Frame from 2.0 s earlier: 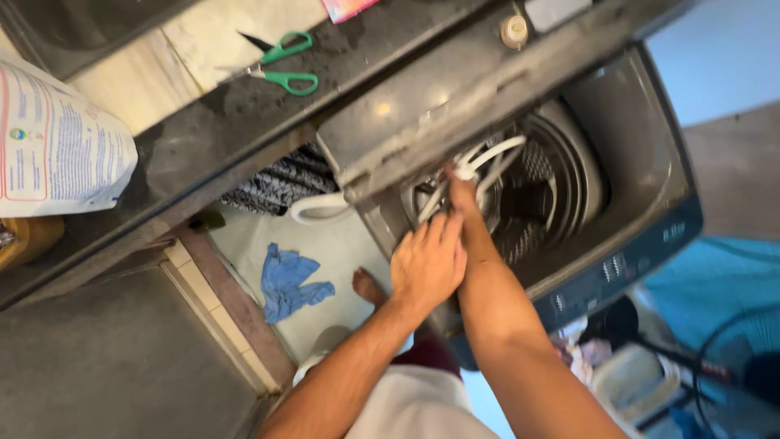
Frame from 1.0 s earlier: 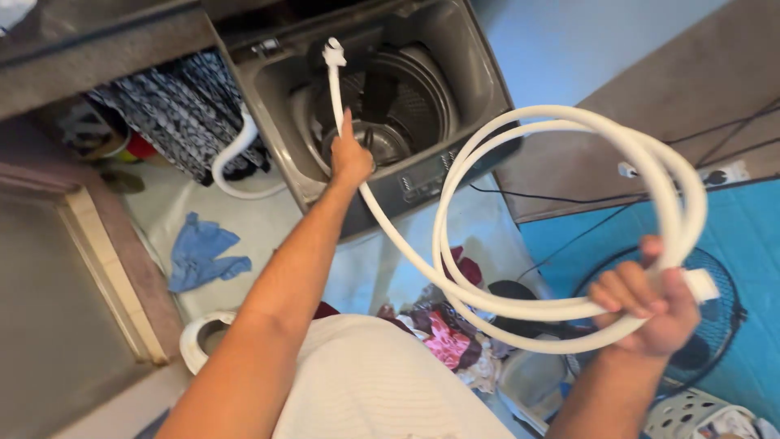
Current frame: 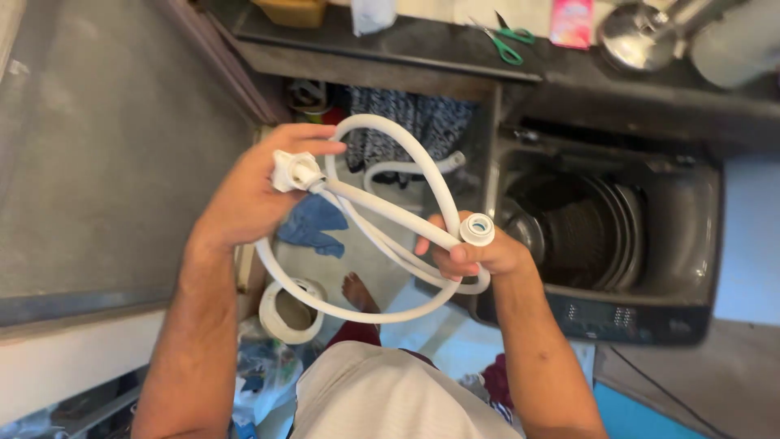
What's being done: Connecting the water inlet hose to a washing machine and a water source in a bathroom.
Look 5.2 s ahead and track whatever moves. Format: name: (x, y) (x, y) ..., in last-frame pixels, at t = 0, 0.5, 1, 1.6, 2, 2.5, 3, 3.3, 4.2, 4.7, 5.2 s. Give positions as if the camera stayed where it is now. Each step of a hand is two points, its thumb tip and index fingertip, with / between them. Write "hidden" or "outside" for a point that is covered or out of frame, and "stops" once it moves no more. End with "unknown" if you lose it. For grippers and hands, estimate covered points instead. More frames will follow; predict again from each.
white water inlet hose: (390, 219) (221, 115) (14, 27) outside outside outside outside outside outside outside outside
gray bathroom door: (104, 159) (104, 159) outside outside outside stops
left hand: (316, 183)/(331, 143) (64, 88)/(38, 67) outside outside outside outside outside/(11, 3) outside outside outside outside
right hand: (463, 253)/(429, 250) (304, 125)/(290, 131) (97, 28)/(80, 30) outside outside outside outside outside outside outside outside

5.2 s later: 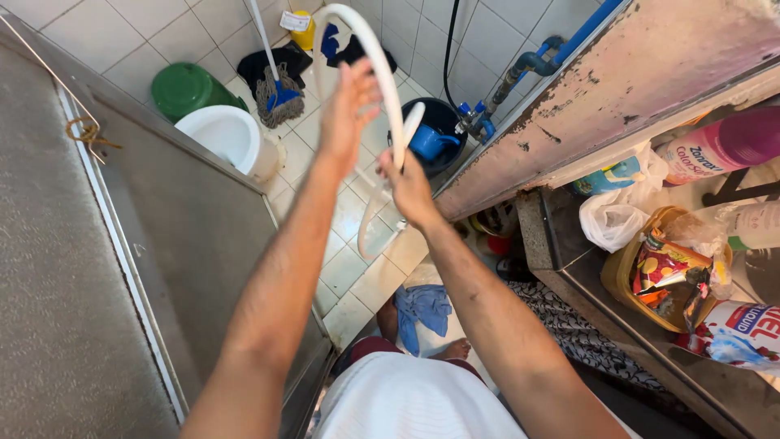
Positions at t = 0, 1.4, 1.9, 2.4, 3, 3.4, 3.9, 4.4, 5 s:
white water inlet hose: (390, 122) (348, 111) (330, 112) (366, 199) (564, 331) (708, 416) outside outside outside
left hand: (343, 72)/(370, 64) (372, 137)/(376, 145) unknown
right hand: (378, 162)/(376, 164) (382, 111)/(375, 82) (462, 285)/(465, 278) (561, 392)/(568, 380) outside outside outside outside outside

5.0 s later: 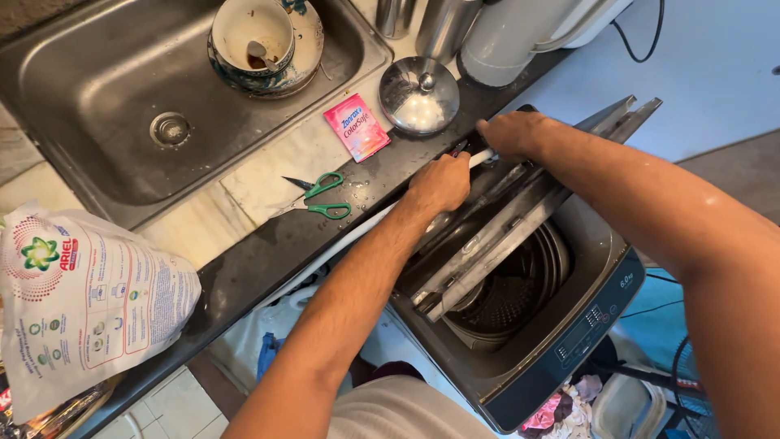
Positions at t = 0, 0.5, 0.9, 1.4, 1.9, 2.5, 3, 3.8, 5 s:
white water inlet hose: (341, 246) (343, 254) (337, 254) (335, 256) (336, 258) (337, 257) (344, 257) (376, 229) (356, 248)
left hand: (461, 177)/(461, 169) (469, 176)/(470, 172) (465, 173)/(469, 165) (464, 175)/(468, 166) (462, 174)/(467, 167) (459, 170)/(463, 162) (458, 171)/(460, 162) (382, 254)/(372, 239) (335, 272)/(337, 250)
right hand: (504, 148)/(493, 138) (505, 152)/(498, 144) (509, 161)/(504, 149) (504, 167)/(504, 152) (509, 165)/(498, 146) (510, 162)/(494, 140) (499, 167)/(507, 150) (503, 164)/(514, 143) (514, 156)/(514, 133)

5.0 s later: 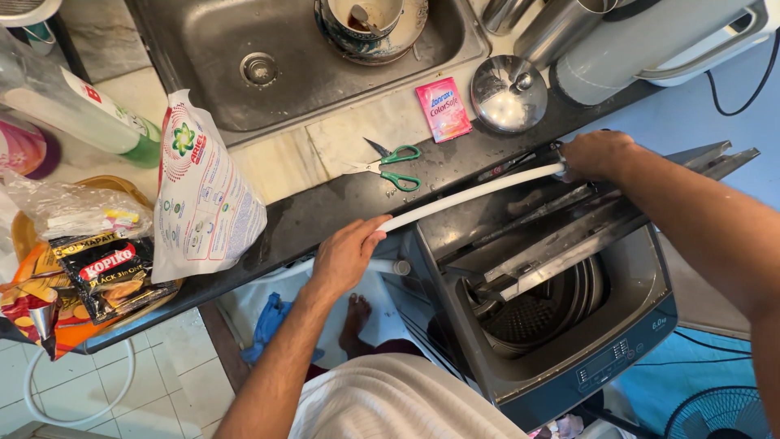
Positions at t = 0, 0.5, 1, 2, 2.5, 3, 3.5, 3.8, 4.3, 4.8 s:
left hand: (382, 235)/(389, 215) (380, 228)/(383, 212) (382, 223)/(385, 208) (382, 223)/(383, 209) (381, 223)/(381, 209) stops
right hand: (567, 180)/(573, 159) (562, 177)/(577, 163) (575, 163)/(572, 152) (568, 183)/(565, 158) (571, 179)/(557, 152) (559, 174)/(559, 152) (559, 181)/(570, 154) (562, 173)/(565, 152) (572, 170)/(546, 147) (564, 174)/(554, 143)

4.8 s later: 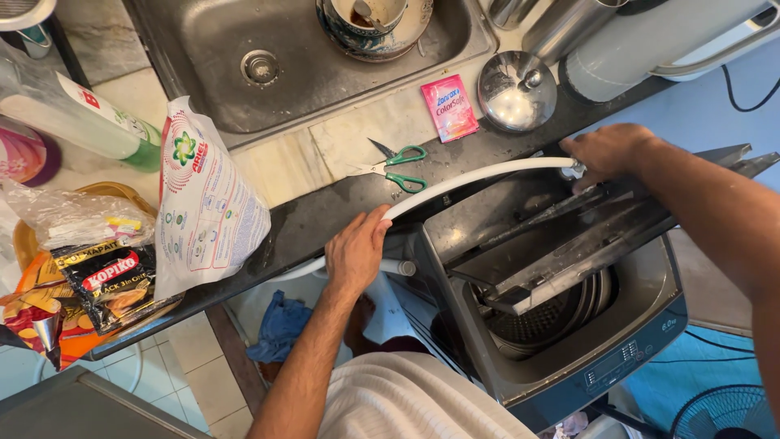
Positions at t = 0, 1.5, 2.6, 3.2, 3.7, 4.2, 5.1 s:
white water inlet hose: (397, 210) (104, 319) (104, 319) (104, 319) (104, 319) (104, 319) (53, 281)
gray bathroom door: (91, 409) outside outside hidden hidden hidden hidden
black bucket with blue dipper: hidden (78, 247) (78, 247) (78, 247) (43, 230) outside outside
left hand: (388, 221)/(386, 204) outside outside outside outside outside outside
right hand: (577, 185)/(571, 152) outside outside outside/(16, 309) (61, 258)/(70, 239) (31, 240)/(49, 224) (80, 244)/(85, 235)

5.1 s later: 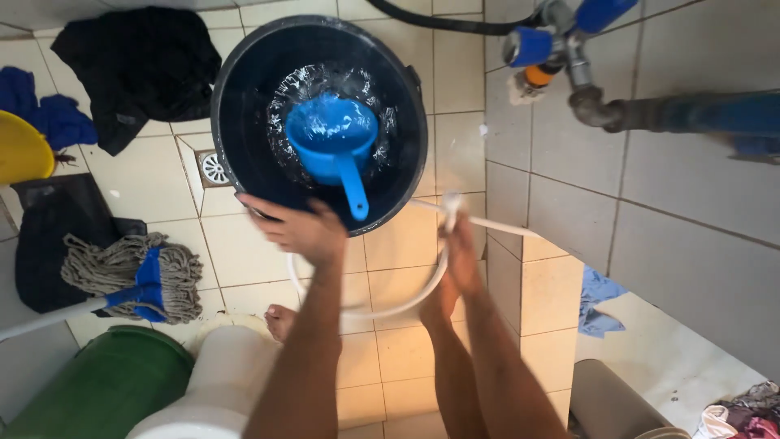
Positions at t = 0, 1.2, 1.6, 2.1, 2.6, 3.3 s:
white water inlet hose: (408, 299) (417, 225) (413, 191) (399, 189) (537, 425) (537, 425)
black bucket with blue dipper: (319, 124) (300, 104) (290, 46) outside hidden hidden
left hand: (311, 204)/(245, 199) (311, 205)/(266, 188) (310, 205)/(267, 186) (307, 204)/(267, 185) (319, 268)/(282, 229) (430, 7)/outside
right hand: (448, 234)/(450, 217) (517, 108)/(505, 96) (523, 110)/(510, 95) (481, 95)/(496, 99) (451, 302)/(460, 267) (427, 367)/(434, 330)

